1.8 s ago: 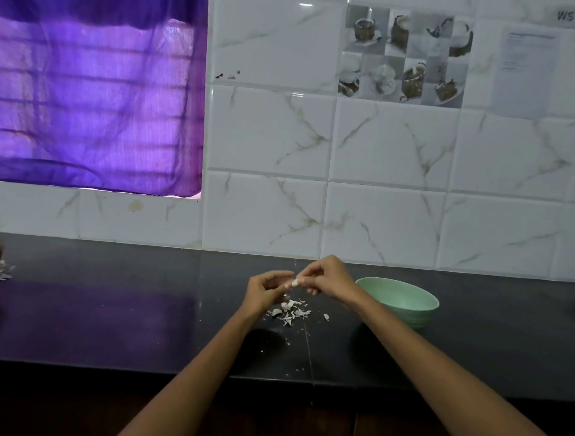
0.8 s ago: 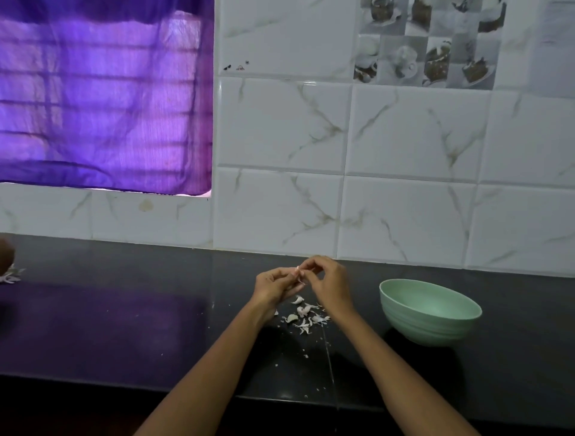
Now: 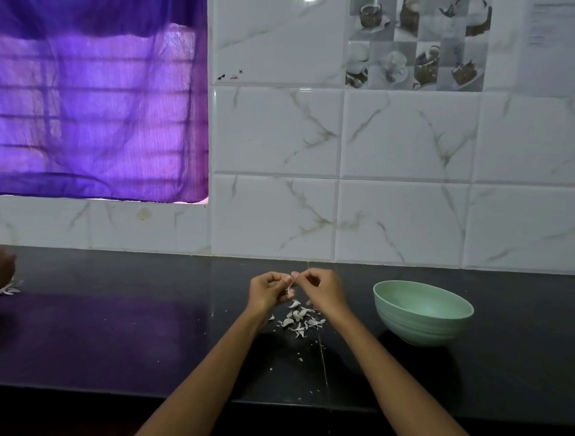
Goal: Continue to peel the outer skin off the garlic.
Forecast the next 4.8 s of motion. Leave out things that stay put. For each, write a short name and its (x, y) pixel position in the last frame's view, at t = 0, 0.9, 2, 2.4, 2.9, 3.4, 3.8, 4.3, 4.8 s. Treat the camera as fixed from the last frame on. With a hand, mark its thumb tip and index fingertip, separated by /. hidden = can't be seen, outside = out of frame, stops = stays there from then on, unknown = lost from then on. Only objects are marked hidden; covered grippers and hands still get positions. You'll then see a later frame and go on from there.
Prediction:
garlic clove: (292, 280) (294, 280) (275, 273) (292, 281) (297, 286) (296, 287) (295, 280) (296, 283) (299, 288)
left hand: (289, 277)/(291, 281) (298, 287)/(295, 283) (274, 271)/(281, 275) (287, 283)/(292, 288) (298, 290)/(299, 289) (300, 289)/(299, 291) (293, 284)/(299, 287) (292, 285)/(300, 288) (298, 289)/(303, 291)
right hand: (293, 272)/(292, 283) (295, 281)/(293, 284) (300, 290)/(297, 298) (296, 276)/(298, 281) (301, 281)/(297, 289) (302, 281)/(297, 290) (307, 279)/(306, 287) (302, 282)/(292, 276) (302, 285)/(301, 286)

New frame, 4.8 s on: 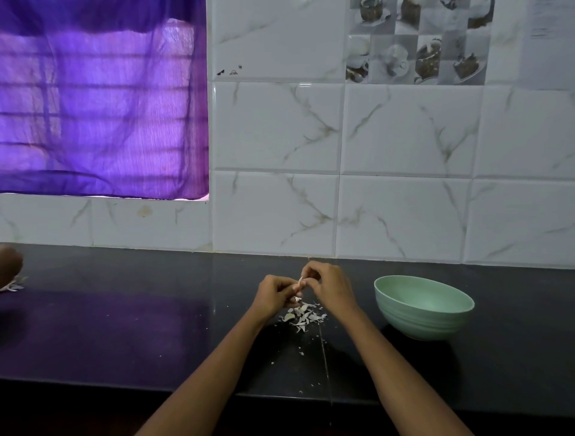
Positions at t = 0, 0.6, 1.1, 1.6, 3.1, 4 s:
garlic clove: (299, 284) (287, 273) (292, 276) (293, 280) (283, 271) (298, 282)
left hand: (299, 285)/(304, 287) (286, 277)/(294, 280) (290, 280)/(293, 278) (285, 279)/(295, 281) (278, 263)/(293, 269) (293, 285)/(301, 281)
right hand: (302, 281)/(302, 282) (313, 283)/(300, 284) (305, 274)/(305, 256) (299, 275)/(297, 281) (292, 281)/(303, 286) (297, 283)/(299, 282)

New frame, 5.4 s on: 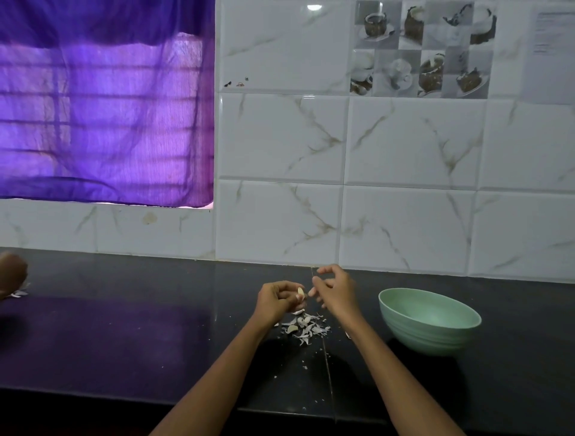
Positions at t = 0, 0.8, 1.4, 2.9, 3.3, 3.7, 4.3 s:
left hand: (299, 297)/(303, 291) (293, 284)/(299, 292) (291, 280)/(293, 292) (298, 293)/(305, 290) (297, 294)/(304, 292) (298, 289)/(300, 292) (296, 287)/(299, 288)
right hand: (314, 280)/(316, 275) (296, 298)/(296, 293) (314, 290)/(308, 279) (299, 299)/(305, 292) (300, 299)/(305, 293) (304, 294)/(307, 288) (308, 278)/(304, 273)

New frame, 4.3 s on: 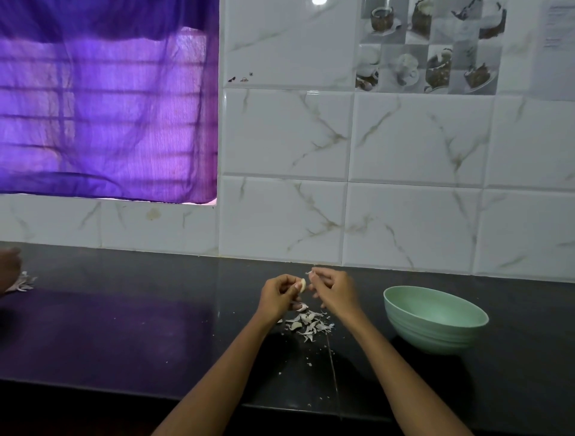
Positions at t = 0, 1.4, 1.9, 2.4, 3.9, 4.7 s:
left hand: (300, 283)/(303, 285) (296, 285)/(302, 291) (294, 282)/(299, 290) (300, 293)/(303, 292) (306, 292)/(306, 292) (303, 297)/(303, 292)
right hand: (312, 275)/(308, 270) (307, 296)/(310, 294) (299, 297)/(301, 291) (304, 295)/(306, 295) (308, 288)/(313, 282) (315, 291)/(317, 287)

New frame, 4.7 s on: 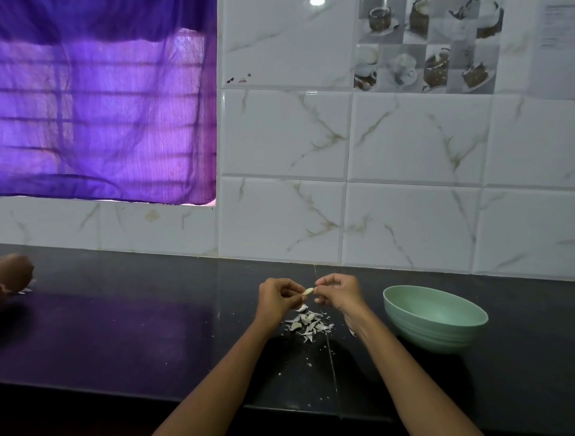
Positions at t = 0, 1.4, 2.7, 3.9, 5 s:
left hand: (303, 298)/(303, 292) (305, 296)/(306, 292) (304, 299)/(306, 299) (306, 292)/(306, 294) (298, 285)/(301, 296)
right hand: (315, 292)/(317, 287) (315, 291)/(312, 295) (302, 303)/(311, 299) (317, 294)/(309, 287) (305, 285)/(300, 285)

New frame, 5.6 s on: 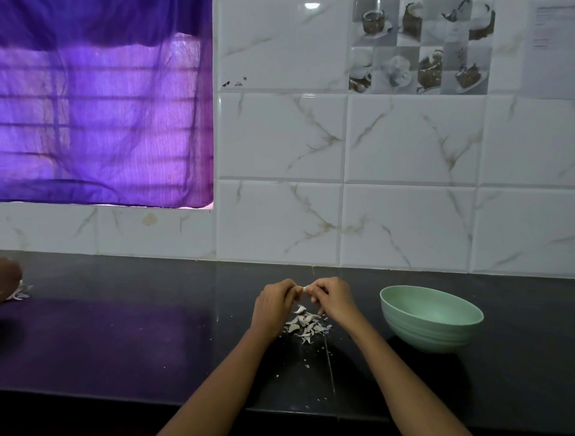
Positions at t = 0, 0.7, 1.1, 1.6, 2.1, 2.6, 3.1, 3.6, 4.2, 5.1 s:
left hand: (298, 287)/(298, 297) (304, 295)/(307, 294) (303, 295)/(299, 307) (298, 292)/(300, 302) (306, 297)/(306, 309) (308, 293)/(307, 302) (310, 292)/(315, 298) (300, 289)/(305, 295) (283, 299)/(295, 302) (303, 298)/(307, 294)
right hand: (309, 286)/(306, 294) (306, 286)/(309, 303) (306, 286)/(308, 301) (311, 286)/(309, 301) (306, 288)/(312, 306) (312, 286)/(308, 295) (314, 279)/(307, 289) (309, 280)/(301, 280) (310, 291)/(309, 285) (312, 293)/(313, 288)

